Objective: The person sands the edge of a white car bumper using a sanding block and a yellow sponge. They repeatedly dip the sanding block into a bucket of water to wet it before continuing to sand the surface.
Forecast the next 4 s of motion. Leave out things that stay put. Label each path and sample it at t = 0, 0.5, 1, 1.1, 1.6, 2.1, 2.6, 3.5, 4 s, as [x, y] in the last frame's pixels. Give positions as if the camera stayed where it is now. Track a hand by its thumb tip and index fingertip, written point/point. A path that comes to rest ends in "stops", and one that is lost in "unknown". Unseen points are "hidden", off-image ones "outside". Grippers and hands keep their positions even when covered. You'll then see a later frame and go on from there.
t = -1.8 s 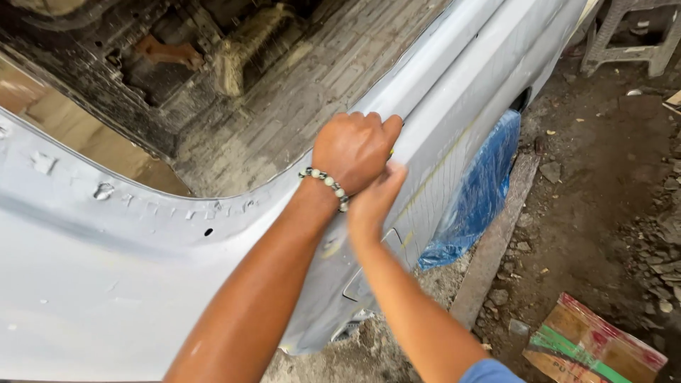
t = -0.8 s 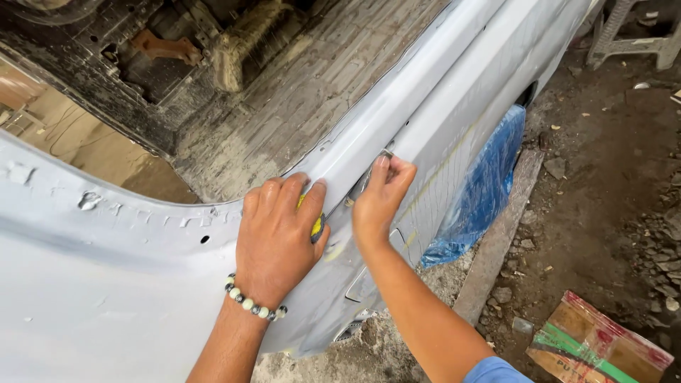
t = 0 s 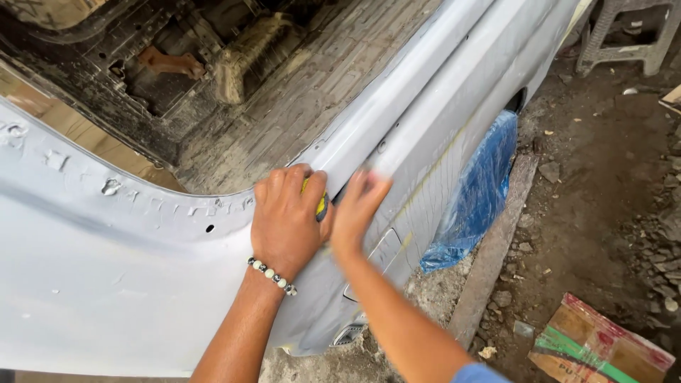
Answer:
yellow and grey sponge: [318, 202] [306, 209] [296, 235] [299, 239] [302, 240] [300, 239] [300, 240] [305, 235] [307, 241]
dark sanding block with sandpaper: [349, 188] [335, 206] [356, 155] [332, 202] [365, 149] [340, 178] [328, 204] [333, 191] [356, 152]
left hand: [326, 207]/[320, 181] [321, 206]/[311, 178] [304, 219]/[295, 199] [309, 229]/[300, 207] [311, 230]/[302, 206] [310, 225]/[300, 205] [311, 227]/[300, 204] [314, 223]/[303, 202] [317, 231]/[304, 213]
right hand: [357, 176]/[362, 175] [324, 202]/[328, 191] [345, 155]/[351, 152] [327, 188]/[330, 183] [350, 153]/[354, 152] [324, 185]/[326, 183] [327, 188]/[332, 191] [326, 196]/[329, 185] [335, 154]/[342, 156]

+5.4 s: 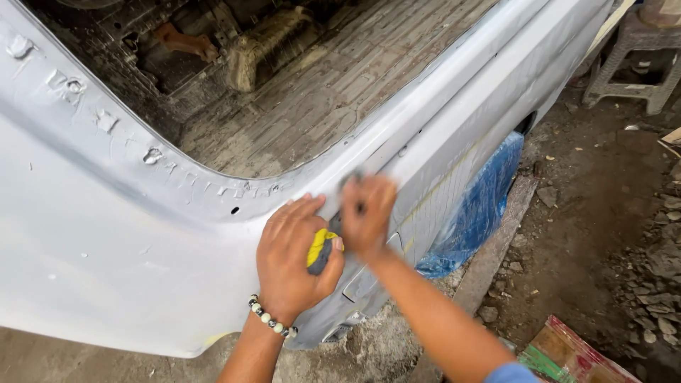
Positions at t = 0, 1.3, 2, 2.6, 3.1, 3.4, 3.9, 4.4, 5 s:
yellow and grey sponge: [319, 250] hidden [336, 224] [340, 194] [331, 190] [353, 221] [355, 222] [353, 224] [339, 186]
dark sanding block with sandpaper: [354, 191] [412, 218] [352, 209] [381, 187] [378, 194] [374, 191] [374, 190] [378, 186] [374, 174]
left hand: [333, 239]/[323, 225] [368, 240]/[364, 233] [344, 229]/[345, 200] [359, 212]/[366, 183] [356, 212]/[362, 189] [355, 229]/[363, 186] [352, 229]/[355, 188] [355, 231]/[361, 188] [350, 201]/[355, 167]
right hand: [350, 191]/[352, 191] [429, 203]/[420, 201] [345, 225]/[349, 201] [372, 194]/[378, 174] [368, 203]/[375, 189] [366, 202]/[374, 185] [362, 203]/[374, 183] [365, 192]/[372, 181] [362, 186]/[368, 181]

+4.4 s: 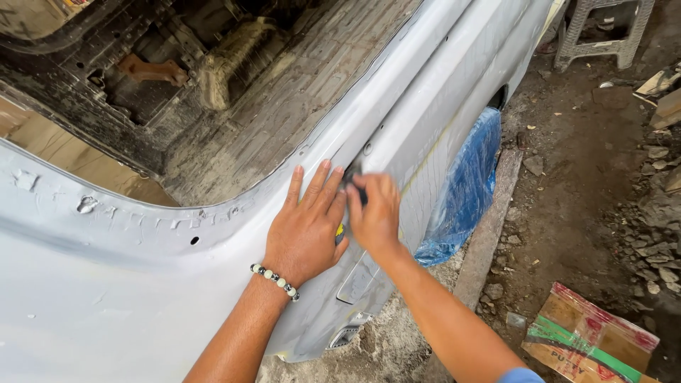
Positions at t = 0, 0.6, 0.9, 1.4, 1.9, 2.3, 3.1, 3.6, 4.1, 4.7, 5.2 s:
yellow and grey sponge: [339, 230] [316, 195] [309, 189] [331, 145] [340, 137] [338, 142] [344, 143] [342, 137] [339, 144] [345, 141] [346, 125]
dark sanding block with sandpaper: [358, 186] [352, 175] [348, 170] [319, 202] [351, 165] [325, 190] [316, 197] [311, 201] [331, 192] [323, 213] [330, 191]
left hand: [343, 236]/[340, 192] [330, 208]/[328, 174] [325, 196]/[320, 162] [333, 152]/[329, 137] [343, 147]/[336, 129] [343, 146]/[335, 129] [346, 152]/[339, 133] [344, 143]/[336, 129] [346, 144]/[339, 127] stops
right hand: [346, 194]/[350, 182] [342, 189]/[347, 183] [341, 175]/[352, 166] [318, 196]/[323, 193] [339, 168]/[345, 168] [323, 184]/[333, 183] [338, 156]/[347, 151] [319, 182]/[320, 181] [333, 178]/[346, 170] [313, 210]/[317, 209] [319, 193]/[323, 187]

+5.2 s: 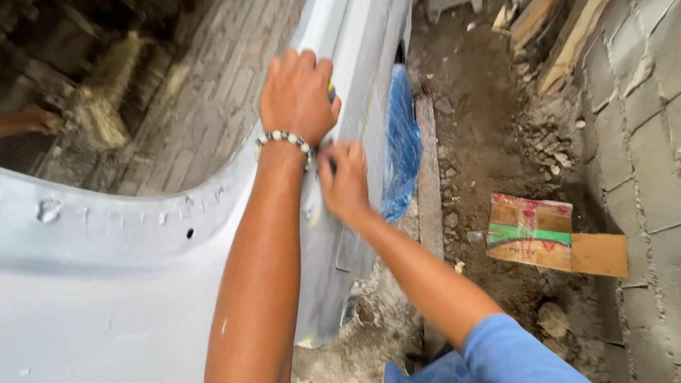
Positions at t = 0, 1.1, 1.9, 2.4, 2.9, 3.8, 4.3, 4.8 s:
yellow and grey sponge: [331, 93] [324, 99] hidden hidden [349, 73] [349, 72] [346, 67] [350, 81]
dark sanding block with sandpaper: [330, 164] hidden [326, 143] [343, 75] [342, 80] [339, 89] [335, 122] [334, 130]
left hand: [338, 107]/[328, 92] [336, 99]/[325, 80] [351, 62]/[351, 60] [346, 74]/[346, 69] [351, 66]/[346, 54] [350, 68]/[345, 54] [344, 64]/[341, 53] [344, 73]/[341, 61]
right hand: [320, 169]/[322, 163] [331, 99]/[334, 102] [326, 124]/[328, 122] [342, 83]/[343, 86] [340, 104]/[340, 109] [336, 94]/[337, 95] [331, 117]/[334, 114] [343, 113]/[347, 110]

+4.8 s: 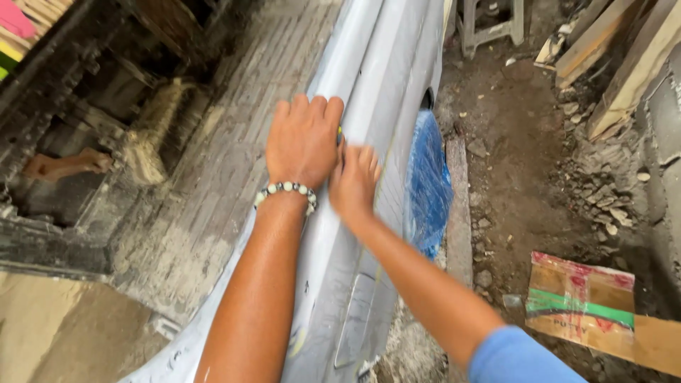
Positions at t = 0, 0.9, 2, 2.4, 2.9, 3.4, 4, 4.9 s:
dark sanding block with sandpaper: [325, 180] [320, 199] [325, 196] [347, 175] [345, 175] [346, 176] [326, 207] [332, 193]
right hand: [338, 158]/[343, 156] [319, 199]/[324, 175] [325, 190]/[329, 171] [342, 184]/[347, 169] [340, 189]/[340, 171] [342, 187]/[337, 166] [344, 218]/[330, 205] [328, 174]/[334, 172]

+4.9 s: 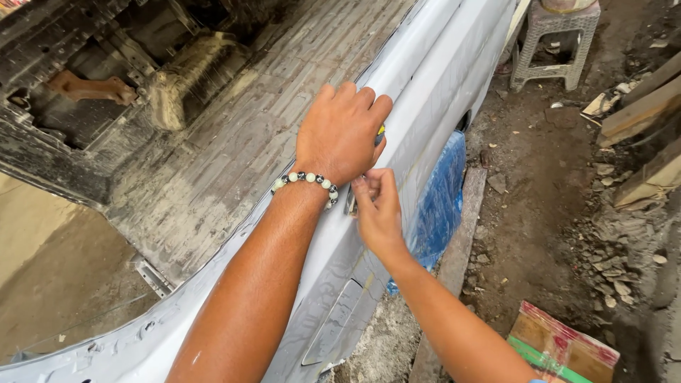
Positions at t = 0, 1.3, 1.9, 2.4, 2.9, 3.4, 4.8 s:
yellow and grey sponge: [380, 134] [393, 135] [392, 147] [394, 142] [398, 138] [399, 127] [394, 132]
dark sanding block with sandpaper: [354, 198] [362, 189] [391, 175] [392, 171] [389, 174] [357, 190] [379, 166]
left hand: [382, 144]/[378, 115] [392, 137]/[393, 115] [394, 155]/[395, 151] [399, 152]/[397, 150] [408, 149]/[404, 146] [405, 142]/[414, 119] [400, 153]/[401, 135]
right hand: [355, 178]/[360, 177] [375, 182]/[381, 167] [402, 166]/[399, 156] [403, 167]/[400, 157] [406, 171]/[405, 166] [363, 176]/[365, 177] [367, 179]/[372, 177]

